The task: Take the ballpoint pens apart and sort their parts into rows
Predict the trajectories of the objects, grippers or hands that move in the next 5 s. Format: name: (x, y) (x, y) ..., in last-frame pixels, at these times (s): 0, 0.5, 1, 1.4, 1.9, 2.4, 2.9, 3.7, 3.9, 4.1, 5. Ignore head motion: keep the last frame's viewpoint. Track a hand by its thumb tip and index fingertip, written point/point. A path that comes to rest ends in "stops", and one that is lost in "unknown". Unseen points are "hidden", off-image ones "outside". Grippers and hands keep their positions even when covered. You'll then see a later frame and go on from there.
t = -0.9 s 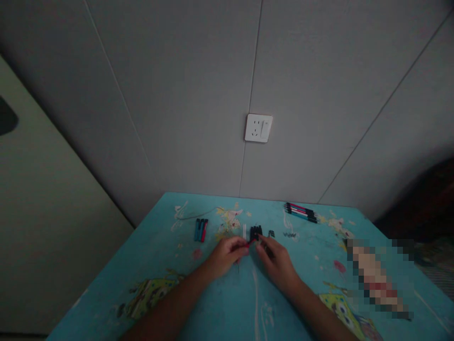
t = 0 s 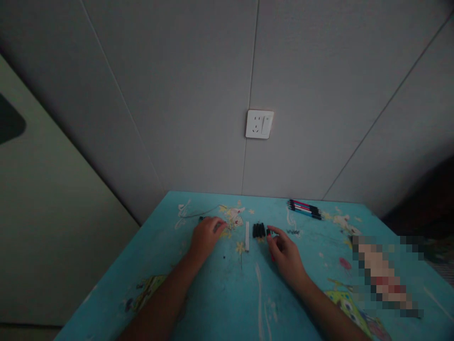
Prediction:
red pen barrel with black clicker: hidden hidden hidden hidden hidden (266, 246) (235, 223) (211, 223) stops
left hand: (225, 225)/(224, 224) (224, 226)/(224, 224) (217, 226)/(219, 224) (220, 228)/(221, 228) (224, 228)/(223, 229) (243, 242)/(242, 241) (234, 231)/(235, 228) (216, 231)/(216, 230) (214, 229)/(213, 223) (212, 227)/(210, 222) (208, 224)/(210, 217)
right hand: (270, 237)/(268, 227) (267, 241)/(263, 231) (267, 241)/(263, 231) (267, 241)/(264, 231) (266, 241)/(263, 232) (270, 237)/(266, 226) (267, 243)/(264, 231) (267, 245)/(259, 242) (267, 245)/(259, 241) (266, 246)/(258, 242) (313, 227)/(313, 215)

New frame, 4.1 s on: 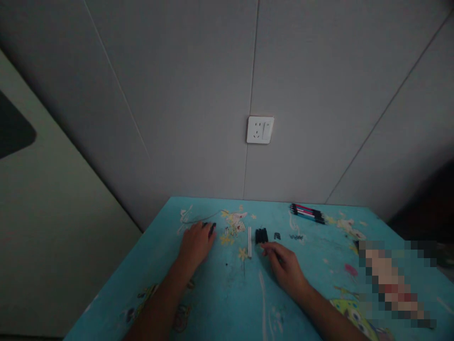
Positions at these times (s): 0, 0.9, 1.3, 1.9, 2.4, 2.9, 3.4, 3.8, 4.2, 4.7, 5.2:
blue ballpoint pen barrel: (306, 216) (306, 217) (306, 223) (300, 220) (294, 218) (244, 258) (245, 260) (246, 263) (245, 260) (246, 261) (248, 257)
black pen grip section: (319, 221) hidden hidden hidden hidden hidden (255, 259) (255, 261) (255, 259) (257, 260) (258, 256)
left hand: (214, 232)/(211, 227) (210, 229)/(211, 222) (208, 247)/(211, 225) (208, 245)/(214, 232) (210, 243)/(215, 234) (243, 263)/(248, 245) (243, 263)/(247, 257) (244, 268)/(248, 263) (243, 265)/(247, 260) (240, 265)/(246, 259) (242, 261)/(248, 254)
right hand: (269, 251)/(260, 247) (316, 231)/(315, 219) (315, 231)/(315, 221) unknown

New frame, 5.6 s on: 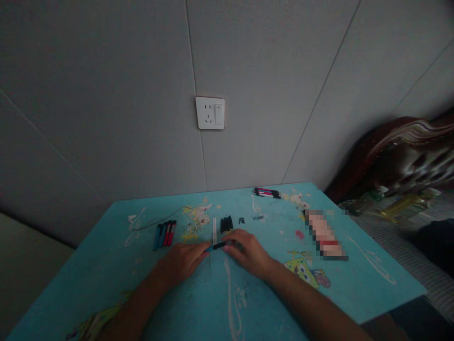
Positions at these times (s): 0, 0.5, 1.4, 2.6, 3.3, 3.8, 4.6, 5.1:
small metal pen tip cone: (228, 242) (228, 241) (266, 216) stops
right hand: (227, 246)/(222, 243) (227, 244)/(225, 243) (269, 216)/(266, 214) (248, 227)/(242, 222) (221, 255)/(225, 254) (221, 256)/(219, 245) (220, 256)/(216, 247) (225, 246)/(218, 244)

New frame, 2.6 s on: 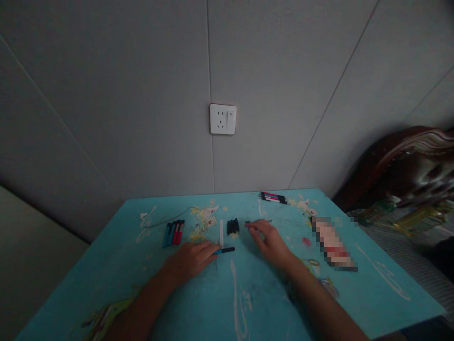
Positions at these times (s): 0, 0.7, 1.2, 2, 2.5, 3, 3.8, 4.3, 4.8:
black pen grip section: (228, 250) (227, 252) (228, 251) (227, 252) (228, 244) (238, 240) (243, 238) (255, 231) (256, 232)
white pen ink refill: hidden hidden hidden hidden (223, 246) (225, 241) (223, 240) (219, 231) (221, 233)
left hand: (215, 256)/(221, 249) (218, 257)/(223, 256) (214, 258)/(220, 251) (214, 259)/(220, 251) (207, 252)/(221, 244) (199, 249)/(216, 240) (194, 248)/(211, 239) (194, 243)/(206, 232) (195, 244)/(207, 235)
right hand: (255, 230)/(248, 225) (228, 257)/(232, 256) (227, 258)/(226, 247) (226, 257)/(223, 248) (232, 248)/(225, 245) (242, 244)/(234, 241) (242, 241)/(239, 239) (256, 231)/(257, 233) (256, 232)/(258, 236)

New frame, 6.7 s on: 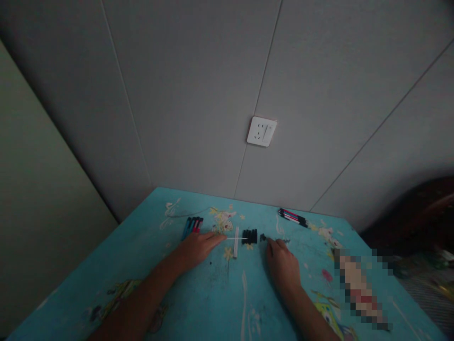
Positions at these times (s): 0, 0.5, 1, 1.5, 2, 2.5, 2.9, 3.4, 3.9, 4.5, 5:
blue ballpoint pen barrel: hidden hidden hidden hidden hidden (217, 233) (227, 249) (229, 256) (231, 256) stops
white pen ink refill: (237, 239) (237, 239) (237, 239) (236, 240) (239, 244) (250, 239) (245, 241) (238, 241) stops
left hand: (215, 243)/(227, 237) (215, 244)/(227, 239) (215, 244)/(227, 238) (216, 245)/(226, 239) (219, 249)/(229, 243) (218, 241)/(225, 228) (228, 252)/(231, 248) (229, 260)/(237, 255) (228, 260)/(235, 256) (229, 260)/(235, 257) (231, 264)/(234, 257)
right hand: (270, 246)/(268, 240) (268, 244)/(267, 241) (266, 245)/(262, 235) (263, 243)/(260, 235) (259, 243)/(256, 233) (257, 249)/(252, 242) (249, 254)/(245, 248) (241, 259)/(237, 250) (240, 261)/(235, 249) (239, 261)/(234, 252) (237, 266)/(233, 255)

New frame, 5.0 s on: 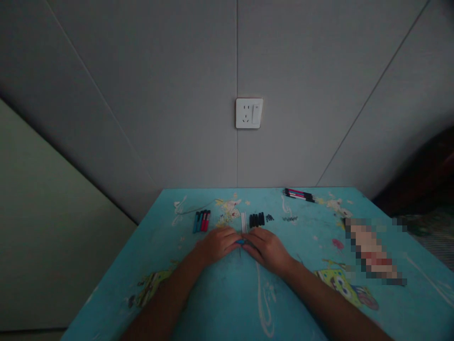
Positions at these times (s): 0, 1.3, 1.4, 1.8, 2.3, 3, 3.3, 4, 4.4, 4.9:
blue ballpoint pen barrel: (241, 242) (239, 241) (238, 239) (228, 226) (209, 216) (210, 218) (211, 220) (209, 219) (210, 221) hidden
left hand: (241, 246)/(243, 240) (242, 241)/(238, 232) (243, 244)/(239, 232) (230, 227)/(230, 214) (214, 216)/(212, 210) (216, 217)/(214, 212) (215, 225)/(214, 211) (211, 226)/(216, 215) (211, 225)/(216, 214) (217, 227)/(223, 220)
right hand: (246, 247)/(242, 238) (246, 248)/(243, 244) (245, 249)/(243, 247) (247, 251)/(245, 252) (256, 245)/(253, 246) (258, 242)/(249, 236) (250, 236)/(244, 232) (227, 219)/(227, 219) stops

